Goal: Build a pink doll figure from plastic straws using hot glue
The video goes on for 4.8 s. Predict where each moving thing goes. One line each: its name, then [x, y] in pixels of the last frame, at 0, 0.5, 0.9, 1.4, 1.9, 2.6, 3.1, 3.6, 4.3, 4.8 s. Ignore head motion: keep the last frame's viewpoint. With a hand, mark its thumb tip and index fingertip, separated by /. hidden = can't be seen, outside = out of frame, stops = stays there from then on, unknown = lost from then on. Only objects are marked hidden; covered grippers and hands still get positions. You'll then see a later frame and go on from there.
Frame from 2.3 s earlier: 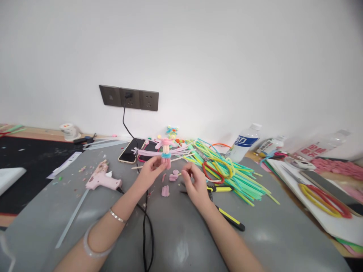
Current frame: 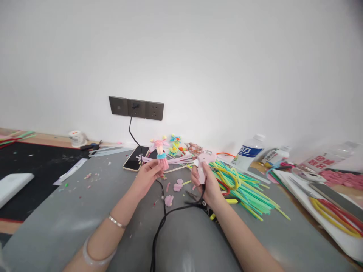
pink hot glue gun: [201, 162] [199, 166] [199, 167] [198, 168] [198, 168] [197, 168] [197, 168] [195, 169] [198, 169] [198, 168]
right hand: [202, 162]/[195, 166] [197, 171]/[185, 176] [196, 172]/[185, 177] [196, 173]/[185, 178] [196, 173]/[187, 180] stops

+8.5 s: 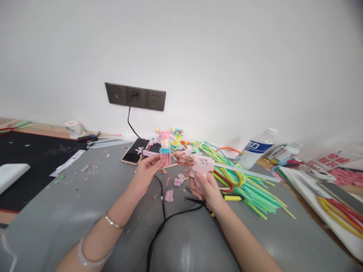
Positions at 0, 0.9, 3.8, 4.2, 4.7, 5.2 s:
pink doll figure with blue waistband: [165, 150] [165, 150] [170, 154] [171, 156] stops
pink hot glue gun: [200, 165] [203, 164] [93, 191] stops
small pink ribbed skirt piece: [178, 181] [178, 181] hidden [176, 183] [187, 164] [192, 162]
left hand: [166, 160]/[167, 157] [167, 161]/[168, 158] [171, 164]/[172, 162] [174, 165]/[173, 163] [175, 166]/[174, 167] [174, 168]/[175, 170]
right hand: [196, 171]/[188, 179] [199, 170]/[189, 178] [159, 186]/[156, 188] [177, 182]/[176, 181] [186, 163]/[188, 165] [190, 162]/[193, 164]

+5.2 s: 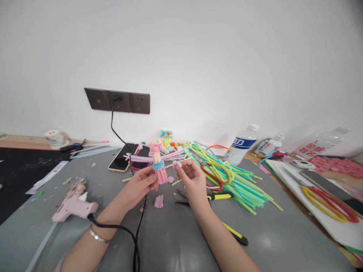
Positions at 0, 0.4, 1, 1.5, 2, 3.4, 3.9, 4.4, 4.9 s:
small pink ribbed skirt piece: [177, 165] [175, 168] [172, 169] [171, 170] [171, 170] [168, 173] stops
right hand: [176, 166]/[180, 167] [174, 169]/[178, 170] [171, 170]/[176, 171] [170, 171]/[175, 172] [169, 172]/[175, 172] [169, 172]/[171, 172] [170, 174]/[175, 167] [168, 173]/[170, 169] [169, 172]/[170, 170]

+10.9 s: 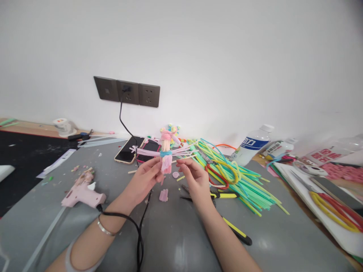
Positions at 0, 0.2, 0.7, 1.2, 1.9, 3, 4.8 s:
pink doll figure with blue waistband: [166, 152] [168, 154] [173, 159] [177, 162] [178, 164] [177, 163] [168, 157]
pink hot glue gun: [83, 194] [83, 194] [83, 194] [83, 194] [83, 194] [83, 194] [76, 188]
small pink ribbed skirt piece: [167, 164] [168, 166] [170, 172] [172, 174] [173, 175] [175, 175] [161, 161]
left hand: [164, 162]/[167, 165] [165, 164]/[169, 165] [169, 168]/[172, 169] [170, 169]/[174, 168] [170, 170]/[173, 170] [174, 174]/[176, 180] [161, 166]/[160, 162]
right hand: [183, 164]/[178, 163] [181, 165]/[177, 163] [179, 170]/[174, 160] [177, 172]/[175, 163] [178, 172]/[174, 166] [179, 169]/[173, 164] [81, 201]/[91, 186]

